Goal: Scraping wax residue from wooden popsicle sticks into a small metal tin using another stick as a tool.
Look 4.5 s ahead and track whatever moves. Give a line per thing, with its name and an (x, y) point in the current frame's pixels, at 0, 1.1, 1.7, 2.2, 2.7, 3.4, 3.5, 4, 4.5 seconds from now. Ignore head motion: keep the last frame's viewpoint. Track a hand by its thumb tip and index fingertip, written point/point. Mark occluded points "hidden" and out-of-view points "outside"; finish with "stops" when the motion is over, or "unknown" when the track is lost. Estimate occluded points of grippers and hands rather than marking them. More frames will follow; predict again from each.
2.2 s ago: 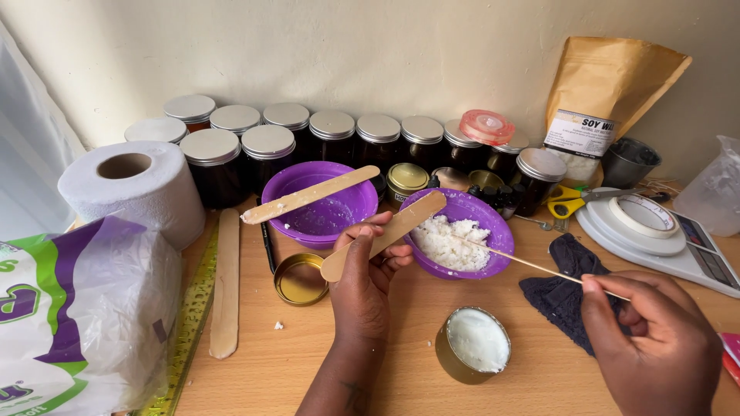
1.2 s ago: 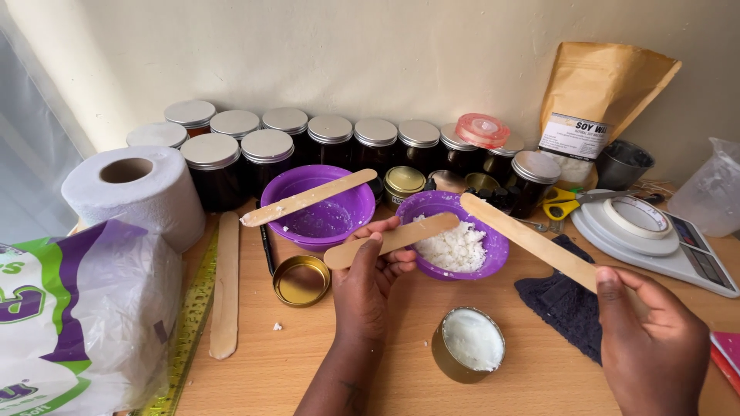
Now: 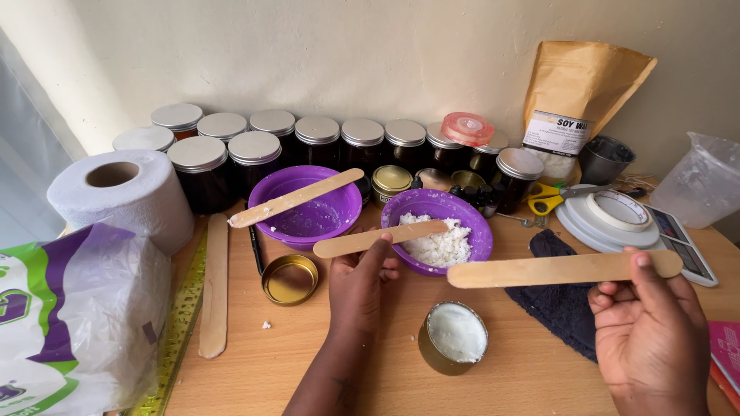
wooden popsicle stick: (564, 269) (562, 292) (532, 324) (516, 330) (508, 322) (532, 302) (535, 300) (534, 294) (545, 302)
left hand: (386, 235)/(379, 234) (486, 390)/(460, 309) (481, 382)/(457, 314) (479, 382)/(457, 317) (476, 383)/(456, 312) (480, 386)/(459, 316) (481, 387)/(459, 315) (483, 387)/(462, 321) (480, 384)/(466, 313)
right hand: (637, 256)/(634, 254) (639, 252)/(601, 263) (622, 346)/(576, 318) (585, 363)/(546, 334) (575, 347)/(545, 324) (625, 291)/(571, 285) (631, 285)/(573, 281) (648, 253)/(588, 265) (669, 260)/(602, 271)

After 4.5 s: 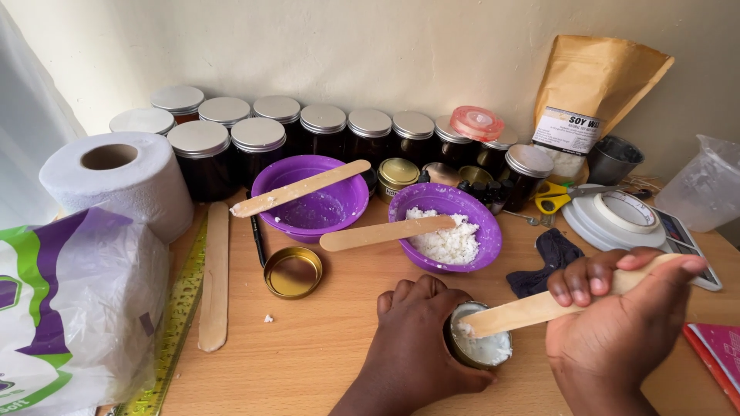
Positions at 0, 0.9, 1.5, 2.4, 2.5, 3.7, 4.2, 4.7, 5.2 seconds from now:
wooden popsicle stick: (563, 300) (541, 333) (554, 296) (587, 307) (585, 308) (542, 304) (581, 305) (572, 295) (561, 305)
left hand: (490, 382)/(476, 310) (485, 386)/(474, 316) (490, 393)/(479, 327) (466, 382)/(476, 282) (486, 399)/(472, 285) (489, 393)/(479, 304) (491, 394)/(476, 311) (493, 401)/(480, 316) (478, 391)/(476, 291)
right hand: (701, 261)/(625, 270) (617, 347)/(562, 332) (681, 256)/(613, 266) (717, 291)/(632, 282) (706, 291)/(626, 284) (634, 250)/(595, 261) (664, 251)/(614, 267) (648, 235)/(612, 246) (648, 243)/(616, 258)

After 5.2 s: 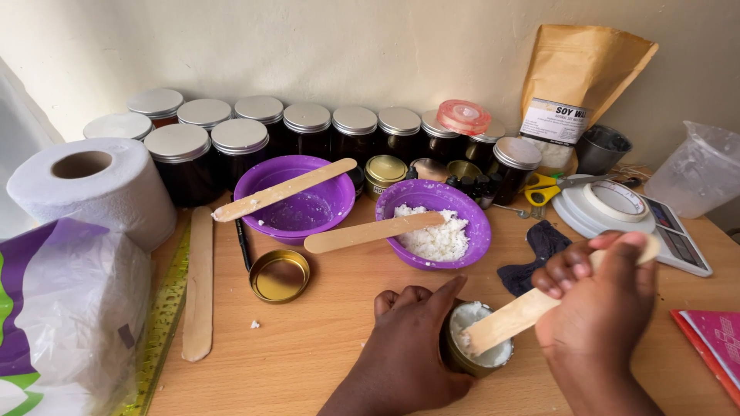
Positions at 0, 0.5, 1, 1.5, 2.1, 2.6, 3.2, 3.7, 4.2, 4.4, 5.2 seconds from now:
wooden popsicle stick: (549, 298) (561, 328) (542, 309) (559, 297) (561, 320) (520, 329) (570, 292) (538, 306) (549, 286) (550, 288) (571, 319)
left hand: (469, 388)/(464, 287) (481, 390)/(469, 316) (480, 398)/(473, 317) (475, 390)/(469, 299) (477, 395)/(475, 317) (474, 402)/(477, 326) (466, 389)/(465, 280) (484, 401)/(480, 317) (486, 406)/(480, 326) (485, 407)/(481, 326) (482, 404)/(472, 316)
right hand: (633, 232)/(601, 249) (651, 341)/(592, 325) (619, 282)/(570, 288) (691, 238)/(625, 258) (674, 323)/(615, 308) (597, 341)/(551, 327) (684, 234)/(629, 259) (587, 266)/(550, 285) (623, 210)/(583, 233) (622, 219)/(585, 237) (658, 305)/(607, 302)

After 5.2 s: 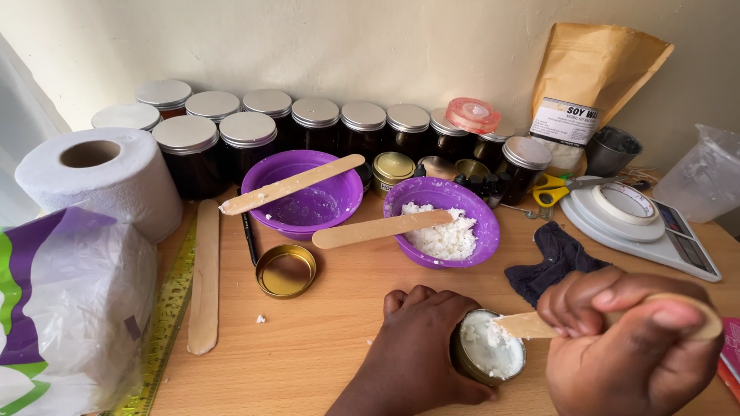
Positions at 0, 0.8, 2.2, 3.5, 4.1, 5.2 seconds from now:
wooden popsicle stick: (590, 322) (550, 300) (593, 330) (560, 299) (589, 326) (591, 294)
small gold metal tin of white wax: (488, 347) (489, 352) (479, 333) (485, 346) stops
left hand: (490, 405)/(481, 316) (491, 410)/(489, 333) (479, 378)/(472, 287) (487, 399)/(485, 318) (490, 407)/(477, 315) (478, 390)/(472, 284)
right hand: (685, 310)/(626, 305) (632, 240)/(597, 256) (701, 325)/(618, 321) (692, 241)/(624, 263) (724, 343)/(635, 320) (726, 248)/(652, 265)

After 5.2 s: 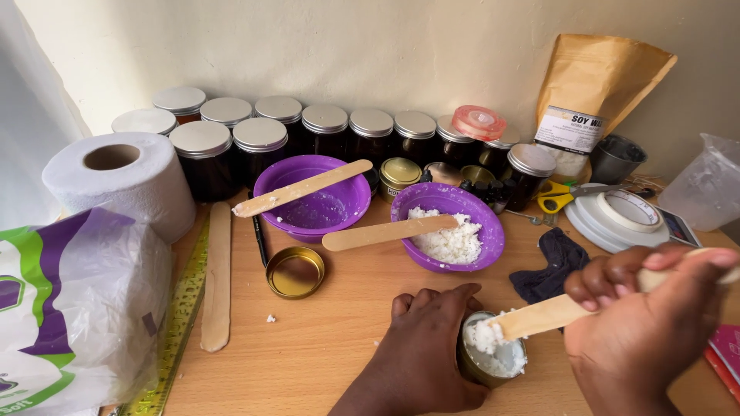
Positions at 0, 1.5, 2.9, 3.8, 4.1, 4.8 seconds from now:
wooden popsicle stick: (595, 300) (575, 300) (603, 321) (586, 300) (594, 329) (568, 295)
left hand: (483, 394)/(478, 289) (496, 409)/(492, 336) (488, 400)/(484, 325) (475, 394)/(483, 292) (497, 407)/(484, 312) (494, 408)/(494, 326)
right hand: (727, 257)/(655, 272) (673, 247)/(620, 264) (724, 328)/(639, 312) (703, 257)/(628, 275) (710, 336)/(625, 325) (678, 254)/(612, 265)

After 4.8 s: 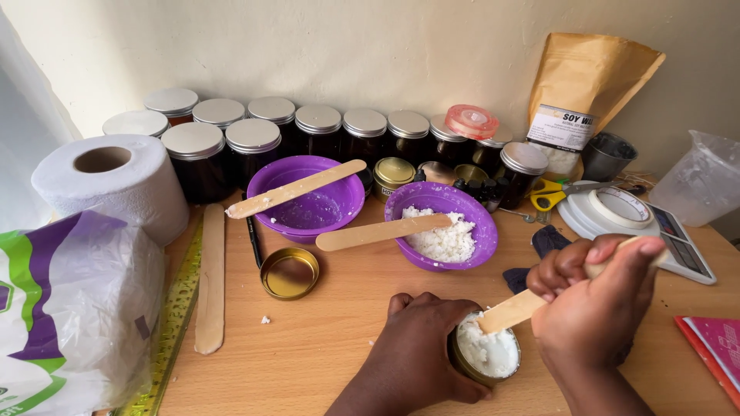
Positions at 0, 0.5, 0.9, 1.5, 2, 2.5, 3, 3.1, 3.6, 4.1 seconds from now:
wooden popsicle stick: (558, 291) (600, 312) (571, 358) (581, 333) (560, 297) (583, 308) (590, 311) (589, 312) (561, 329) (555, 290)
left hand: (487, 404)/(487, 323) (484, 396)/(472, 293) (482, 394)/(476, 330) (485, 397)/(477, 319) (485, 413)/(490, 332) (465, 385)/(472, 284) (471, 385)/(474, 286) (470, 387)/(473, 276) (482, 394)/(479, 321) (483, 399)/(486, 327)
right hand: (664, 249)/(601, 261) (728, 304)/(646, 307) (660, 394)/(586, 353) (692, 360)/(608, 335) (659, 260)/(595, 270) (713, 273)/(624, 284) (714, 297)/(629, 293) (714, 299)/(627, 294) (645, 337)/(573, 331) (635, 231)/(583, 258)

